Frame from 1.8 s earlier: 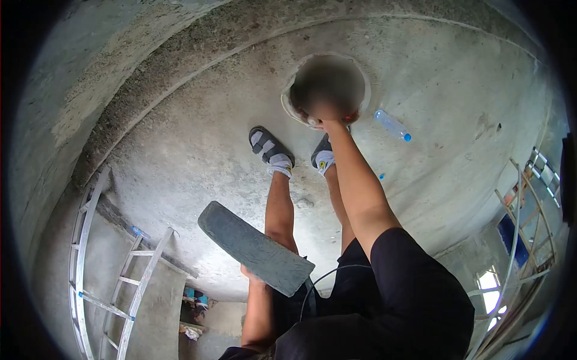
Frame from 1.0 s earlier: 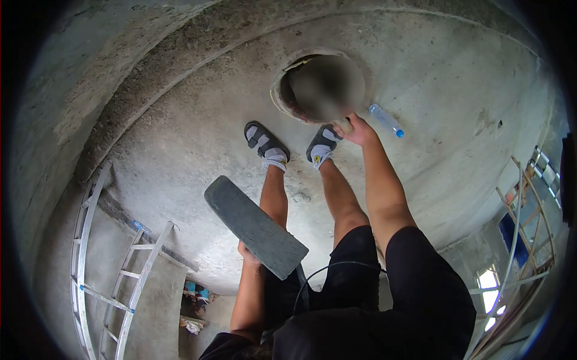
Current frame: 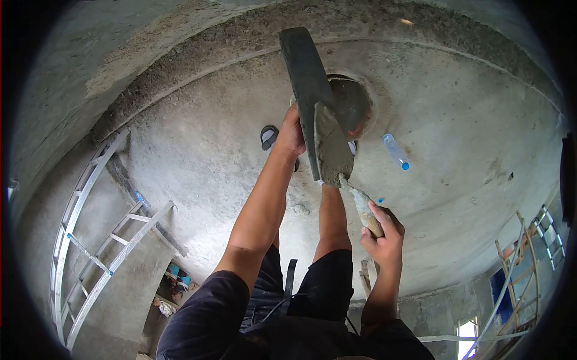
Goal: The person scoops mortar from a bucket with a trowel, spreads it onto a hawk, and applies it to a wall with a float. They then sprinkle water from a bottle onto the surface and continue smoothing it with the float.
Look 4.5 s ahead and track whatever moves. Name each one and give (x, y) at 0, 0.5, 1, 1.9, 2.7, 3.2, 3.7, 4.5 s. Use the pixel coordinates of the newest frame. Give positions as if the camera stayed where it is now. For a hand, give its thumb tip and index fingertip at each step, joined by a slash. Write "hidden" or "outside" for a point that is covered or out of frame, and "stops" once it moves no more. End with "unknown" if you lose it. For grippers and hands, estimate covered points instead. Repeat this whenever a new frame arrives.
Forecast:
long flat plastering float: (311, 97) (274, 108) (345, 131) (419, 195) hidden hidden hidden hidden
wooden-handled trowel: (344, 175) (364, 187) (124, 143) stops
round mortar bucket: (348, 103) (348, 103) (348, 103) (348, 103) (147, 256) (51, 267) hidden hidden
left hand: (299, 100)/(316, 98) (259, 104)/(276, 97) (343, 144)/(337, 122) (301, 105)/(286, 93) (143, 312)/(143, 294) unknown
right hand: (369, 230)/(374, 203) (387, 237)/(389, 214) (370, 162)/(376, 156) (403, 209)/(412, 191) unknown

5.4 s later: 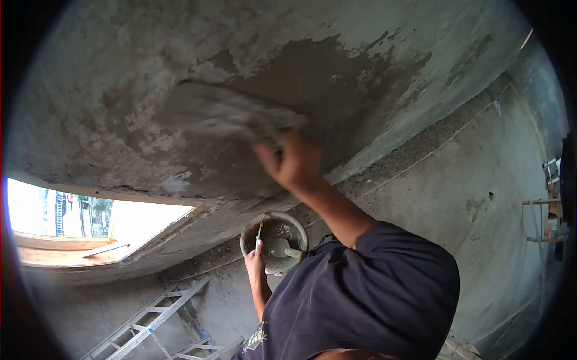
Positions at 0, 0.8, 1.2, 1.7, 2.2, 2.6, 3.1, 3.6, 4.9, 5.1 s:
long flat plastering float: (236, 112) (254, 127) (294, 92) (364, 68) (358, 64) (371, 47) (355, 68) (382, 57) (267, 87) (333, 74)
round mortar bucket: (273, 242) (269, 249) (257, 255) (253, 253) (258, 256) (257, 258) (256, 253) (262, 255) stops
left hand: (260, 241)/(262, 257) (252, 252)/(255, 267) (244, 255)/(249, 269) (236, 256)/(242, 267) (241, 259)/(245, 272) (239, 257)/(246, 269) (240, 258)/(245, 271) (247, 256)/(250, 270) stops
right hand: (259, 146)/(281, 136) (277, 149)/(288, 138) (319, 119)/(326, 121) (353, 91)/(355, 101) (357, 84)/(357, 91) (360, 48)/(374, 58) (364, 89)/(382, 83) (368, 80)/(387, 78) (278, 117)/(298, 109) (339, 101)/(353, 94)

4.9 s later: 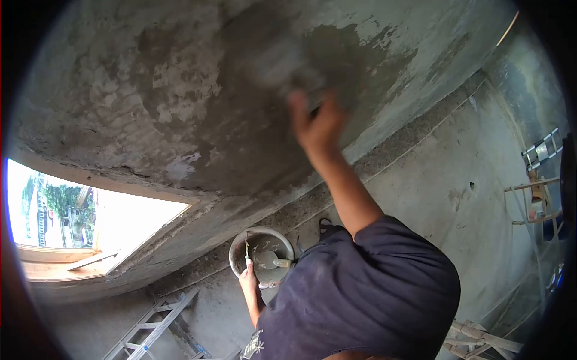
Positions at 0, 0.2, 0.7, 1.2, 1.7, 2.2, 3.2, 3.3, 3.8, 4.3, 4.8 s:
long flat plastering float: (287, 67) (340, 63) (358, 44) (348, 81) (312, 135) (233, 182) (324, 60) (233, 116) (311, 45) (328, 49) (329, 156)
round mortar bucket: (261, 256) (259, 257) (259, 252) (253, 258) (240, 267) (242, 261) (252, 253) (252, 254) (252, 258) (255, 252) (263, 248)
left hand: (249, 261)/(255, 274) (246, 259)/(253, 272) (245, 254)/(249, 270) (241, 262)/(247, 275) (229, 268)/(235, 279) (225, 262)/(229, 275) (237, 255)/(243, 268) (236, 254)/(242, 268) (240, 257)/(247, 267) (245, 251)/(251, 263) (252, 246)/(257, 260)
right hand: (298, 95)/(314, 90) (348, 86)/(356, 82) (359, 65)/(364, 70) (343, 100)/(349, 99) (310, 154)/(322, 158) (250, 193)/(264, 188) (313, 89)/(321, 101) (251, 141)/(270, 137) (304, 82)/(314, 102) (313, 79)/(323, 84) (349, 154)/(318, 148)

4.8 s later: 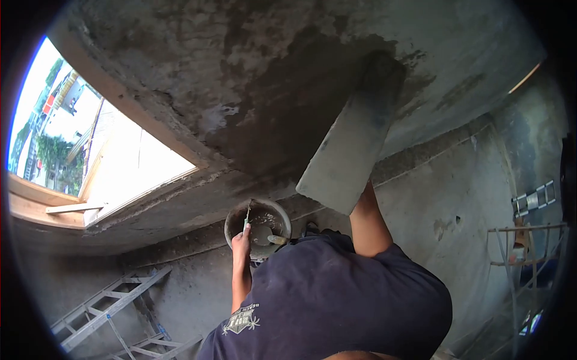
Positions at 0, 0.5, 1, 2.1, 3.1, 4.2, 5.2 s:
long flat plastering float: (353, 139) (366, 44) (295, 84) (398, 25) (329, 73) (388, 63) (376, 109)
round mortar bucket: (258, 229) (246, 231) (243, 233) (251, 232) (250, 239) (206, 254) (229, 235)
left hand: (248, 224)/(250, 239) (241, 229)/(241, 244) (235, 228)/(239, 243) (242, 229)/(245, 243) (239, 240)/(245, 253) (208, 250)/(214, 266) (214, 233)/(217, 246)
right hand: (371, 141)/(345, 131) (357, 67)/(369, 68) (302, 98)/(325, 85) (393, 44)/(403, 54) (335, 88)/(351, 91) (361, 80)/(377, 84) (365, 125)/(362, 130)

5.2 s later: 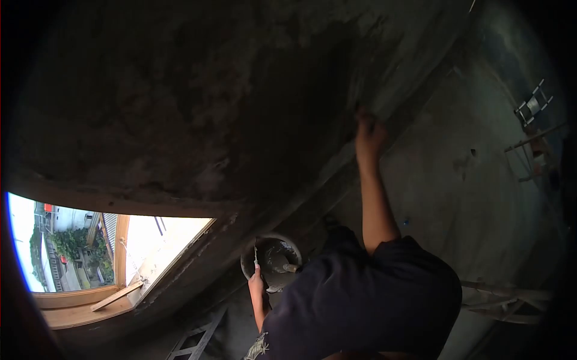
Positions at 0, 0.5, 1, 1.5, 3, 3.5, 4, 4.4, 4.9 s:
long flat plastering float: (364, 90) (308, 130) (287, 158) (270, 167) (414, 242) (435, 262) (390, 177) (302, 50) (318, 76)
round mortar bucket: (271, 261) (294, 229) (300, 228) (298, 246) (342, 342) (324, 359) (311, 323) (298, 275) (297, 258)
left hand: (256, 266)/(264, 276) (282, 234)/(287, 249) (286, 231)/(294, 245) (283, 248)/(292, 259) (324, 342)/(331, 345) outside (295, 331)/(304, 336) (286, 287)/(294, 296) (287, 258)/(292, 268)
right hand: (361, 111)/(359, 116) (321, 127)/(331, 127) (296, 160)/(315, 156) (280, 168)/(299, 160) (422, 238)/(418, 239) (432, 273)/(433, 273) (402, 185)/(411, 181) (323, 62)/(348, 56) (328, 75)/(344, 65)

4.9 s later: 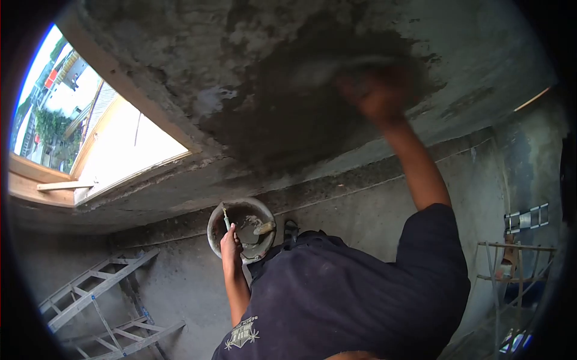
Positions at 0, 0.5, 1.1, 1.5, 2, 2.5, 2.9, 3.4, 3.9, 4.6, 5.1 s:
long flat plastering float: (347, 70) (347, 85) (420, 41) (401, 58) (404, 29) (372, 44) (358, 268) (351, 298) (387, 304) (391, 280) (351, 272)
round mortar bucket: (242, 230) (238, 237) (234, 243) (241, 241) (244, 237) (240, 248) (248, 266) (261, 305) (304, 303) (334, 232) (337, 227)
left hand: (232, 226)/(232, 238) (222, 230)/(224, 243) (220, 234)/(221, 248) (229, 230)/(231, 242) (231, 230)/(233, 243) (225, 242)/(227, 257) (227, 261)/(229, 274) (257, 291)/(256, 301) (292, 295)/(290, 302) (324, 243)/(319, 246) (341, 259)/(342, 257)
right hand: (356, 73)/(375, 73) (353, 86)/(374, 91) (413, 56)/(425, 67) (395, 70)/(409, 72) (392, 51)/(407, 58) (380, 65)/(393, 73) (365, 267)/(373, 264) (349, 312)/(356, 307) (384, 311)/(391, 310) (396, 285)/(391, 284) (356, 274)/(350, 274)

